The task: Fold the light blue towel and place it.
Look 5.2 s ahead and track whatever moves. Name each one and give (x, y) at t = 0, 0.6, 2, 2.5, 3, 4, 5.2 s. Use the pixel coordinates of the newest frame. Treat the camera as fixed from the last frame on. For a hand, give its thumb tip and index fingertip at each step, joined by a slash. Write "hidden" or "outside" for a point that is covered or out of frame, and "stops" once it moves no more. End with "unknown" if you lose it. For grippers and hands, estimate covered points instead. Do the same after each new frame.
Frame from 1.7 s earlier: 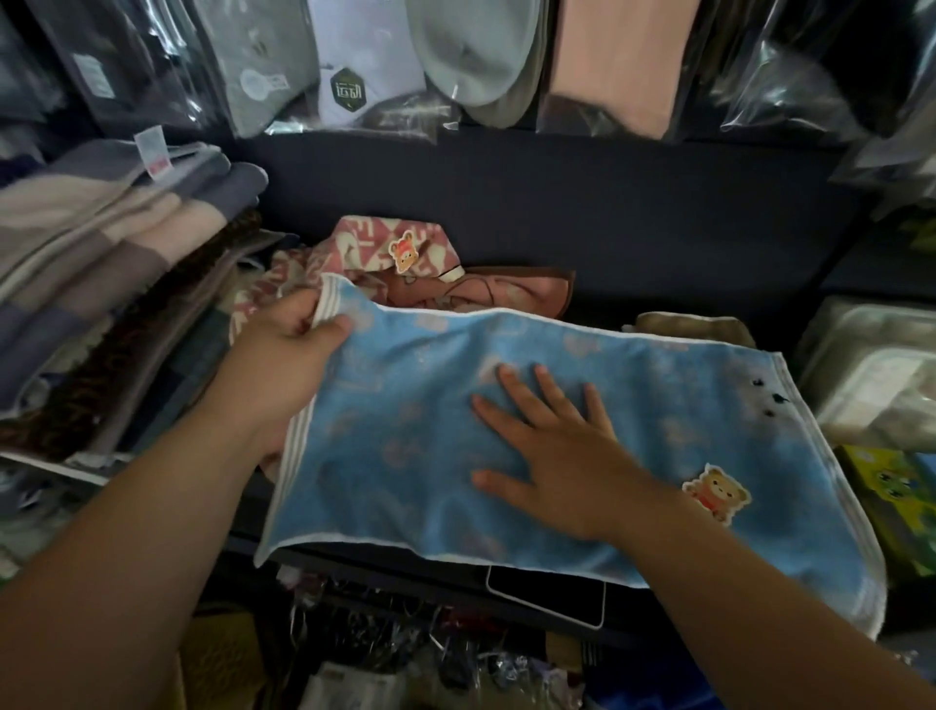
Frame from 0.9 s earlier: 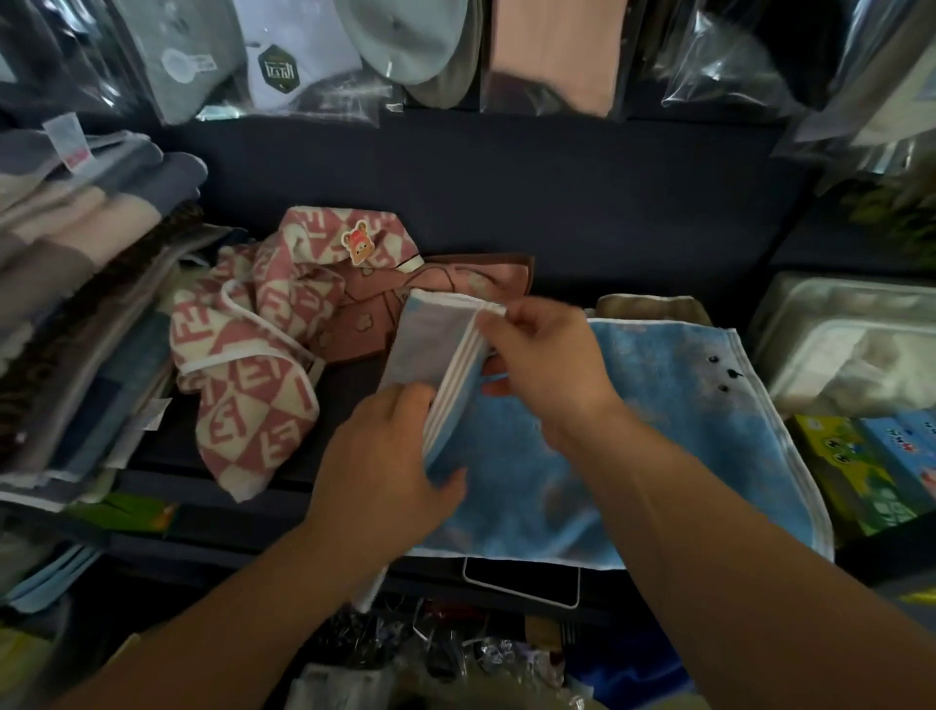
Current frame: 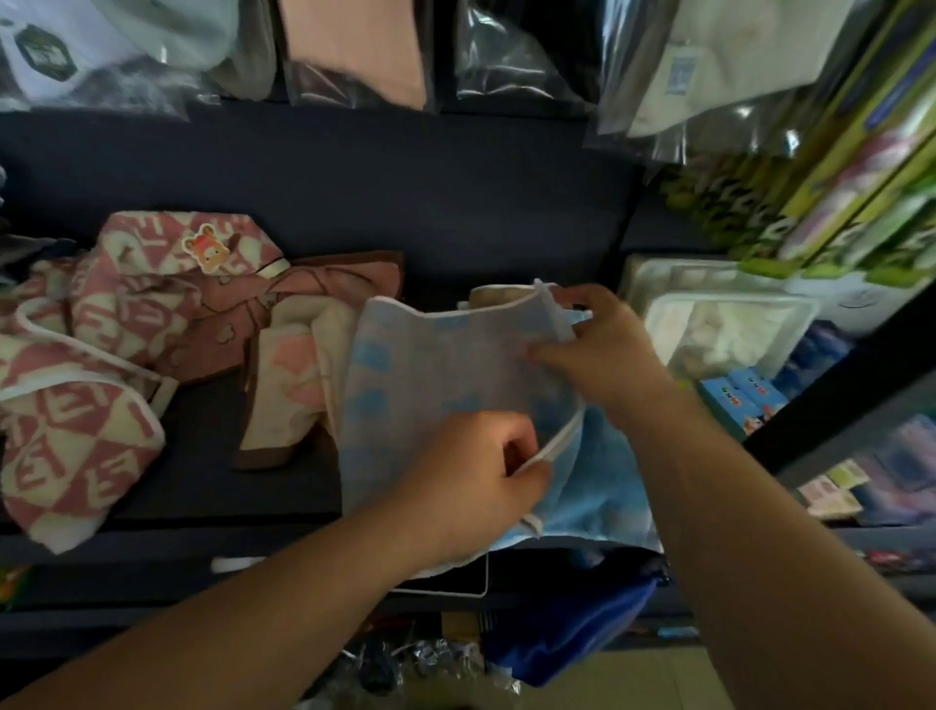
light blue towel with grey reverse side: (475, 410) (511, 440) (397, 448) (416, 441) (404, 445) (398, 456) (402, 455)
left hand: (545, 462)/(529, 478) (518, 404)/(501, 420) (299, 346)/(274, 373) (298, 342)/(278, 361) (316, 472)/(298, 441) (324, 400)/(287, 400) (306, 441)/(311, 420)
right hand: (524, 345)/(545, 308) (589, 363)/(587, 314) (487, 349)/(499, 370) (518, 326)/(525, 344) (502, 429)/(529, 413) (381, 447)/(395, 369) (374, 429)/(391, 351)

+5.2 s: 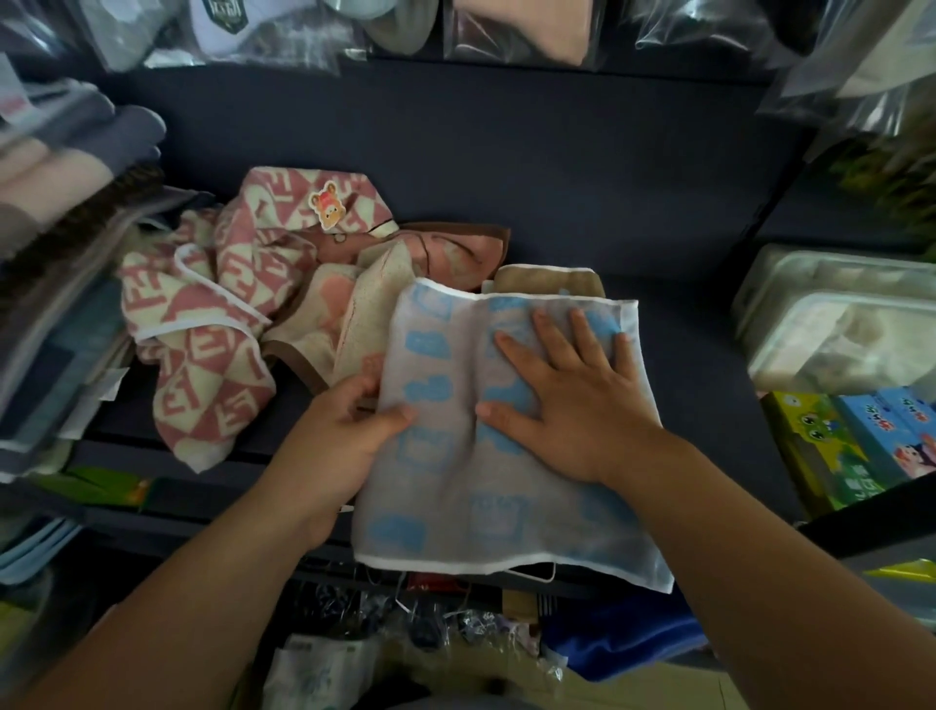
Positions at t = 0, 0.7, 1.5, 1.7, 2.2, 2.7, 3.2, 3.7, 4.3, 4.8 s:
light blue towel with grey reverse side: (505, 432) (640, 447) (636, 452) (634, 439) (616, 467) (603, 457) (636, 452) (574, 510) (578, 422) (572, 349)
left hand: (415, 405)/(419, 385) (596, 348)/(606, 328) (644, 478)/(599, 369) (659, 478)/(587, 355) (597, 342)/(560, 292) (545, 326)/(525, 277) (562, 307)/(538, 229) (527, 351)/(519, 299) (488, 498)/(494, 445) (425, 266)/(438, 249)
right hand: (482, 402)/(499, 325) (678, 321)/(613, 323) (658, 380)/(656, 362) (649, 378)/(641, 364) (636, 419)/(622, 384) (580, 370)/(580, 321) (563, 271)/(578, 286) (534, 324)/(531, 305) (623, 218)/(652, 261) (702, 333)/(765, 243)

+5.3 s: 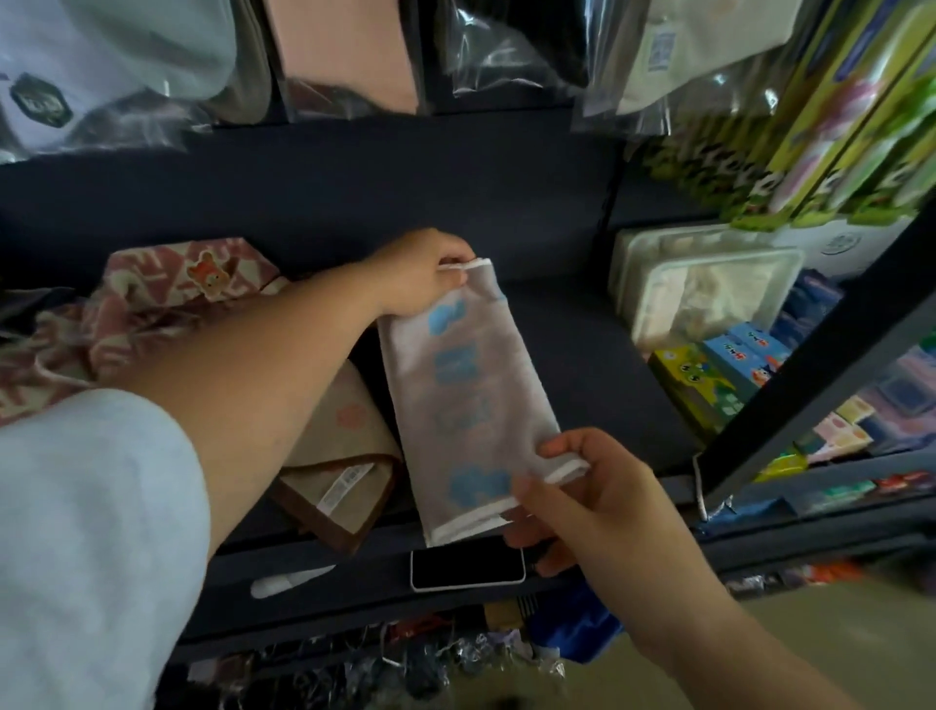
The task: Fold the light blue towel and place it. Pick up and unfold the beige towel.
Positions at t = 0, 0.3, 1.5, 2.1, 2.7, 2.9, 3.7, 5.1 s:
light blue towel with grey reverse side: (468, 403) (471, 409) (597, 355) (591, 340) (566, 367) stops
beige and pink duck towel with brown trim: (339, 454) (339, 454) (339, 454) (311, 412) (228, 492) (187, 521) (264, 484) (66, 607)
folded brown towel with white trim: hidden hidden (537, 426) (487, 327) stops
left hand: (466, 273)/(472, 275) (464, 301)/(453, 304) (565, 314)/(562, 278) (322, 405)/(267, 362) (249, 473)/(224, 474) (185, 480)/(156, 487) (231, 442)/(218, 449) (36, 348)/(22, 361)
right hand: (515, 477)/(531, 458) (532, 471)/(557, 484) (544, 413)/(551, 340) (508, 411)/(530, 345) (303, 389)/(265, 321) (261, 456)/(239, 398) (308, 406)/(312, 378) (413, 352)/(455, 358)

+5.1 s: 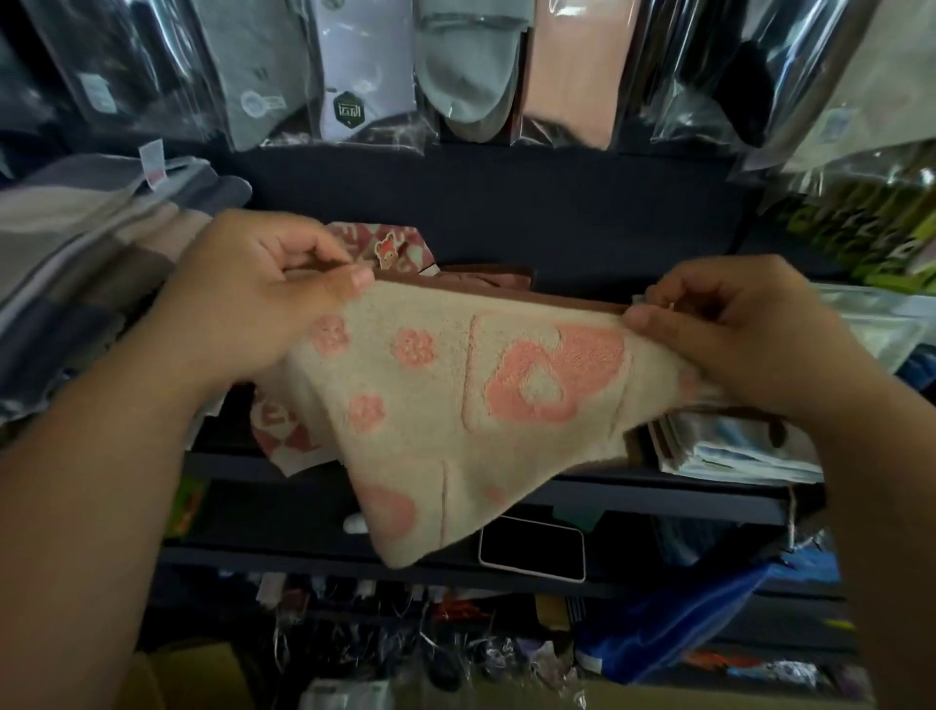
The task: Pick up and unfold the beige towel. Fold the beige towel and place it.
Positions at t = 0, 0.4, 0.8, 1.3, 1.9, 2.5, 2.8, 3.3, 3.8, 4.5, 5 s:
beige and pink duck towel with brown trim: (475, 395) (492, 395) (521, 440) (491, 426) (488, 410) (486, 405) (490, 404) (410, 392) (508, 394) (522, 402) (521, 412)
left hand: (373, 269)/(374, 274) (317, 202)/(303, 242) (352, 285)/(356, 310) (392, 322)/(371, 332) (375, 334)/(355, 278) (351, 423)/(291, 389) (298, 391)/(297, 390) (226, 284)/(257, 283) (488, 314)/(494, 333) (483, 397)/(463, 363) (512, 442)/(485, 375)
right hand: (617, 319)/(641, 332) (730, 294)/(725, 297) unknown

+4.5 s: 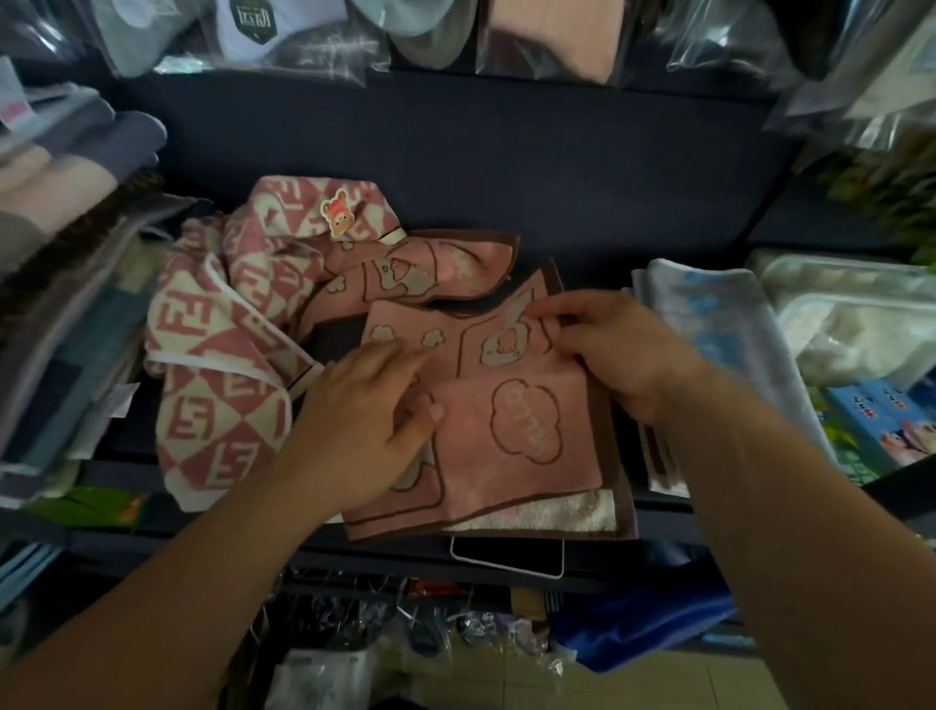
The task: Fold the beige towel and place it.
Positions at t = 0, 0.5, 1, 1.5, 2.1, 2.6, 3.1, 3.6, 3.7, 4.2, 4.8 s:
beige and pink duck towel with brown trim: (483, 417) (482, 426) (504, 434) (434, 428) (448, 424) (450, 423) (434, 424) (448, 444) (454, 442) (455, 432) (459, 399)
left hand: (439, 404)/(424, 354) (474, 455)/(452, 367) (483, 441)/(453, 362) (417, 404)/(390, 349) (442, 430)/(404, 345) (442, 445)/(442, 364) (447, 471)/(447, 369) (394, 360)/(402, 332) (392, 353)/(397, 322) (389, 346)/(387, 333) (415, 344)/(406, 298)
right hand: (557, 343)/(524, 313) (578, 403)/(567, 367) (637, 402)/(612, 396) (537, 419)/(530, 425) (552, 410)/(551, 405) (594, 401)/(568, 383) (479, 413)/(493, 362) (505, 378)/(520, 370) (504, 369)/(508, 322) (512, 356)/(523, 342) (458, 428)/(452, 335)

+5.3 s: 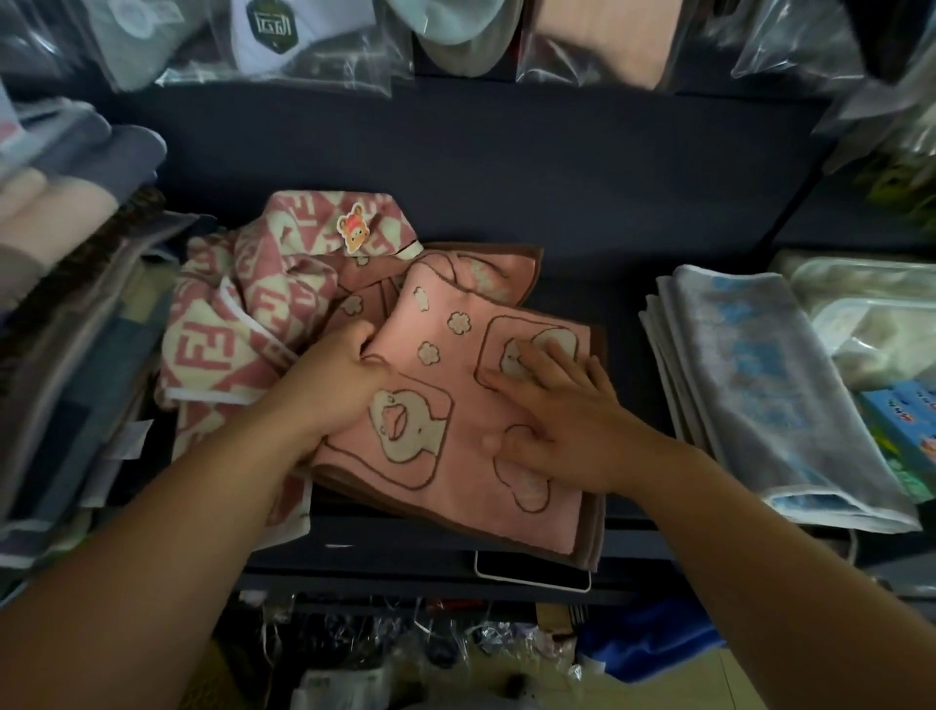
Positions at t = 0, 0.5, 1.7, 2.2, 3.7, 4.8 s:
beige and pink duck towel with brown trim: (468, 413) (479, 422) (492, 443) (497, 460) (736, 385) (771, 371)
left hand: (394, 364)/(389, 348) (485, 346)/(484, 356) (513, 455)/(482, 361) (501, 519)/(455, 380) (709, 229)/(703, 236) (756, 293)/(711, 246)
right hand: (488, 438)/(483, 361) (561, 353)/(551, 321) (525, 408)/(541, 359) (518, 406)/(542, 354) (869, 426)/(832, 410) (833, 438)/(868, 446)

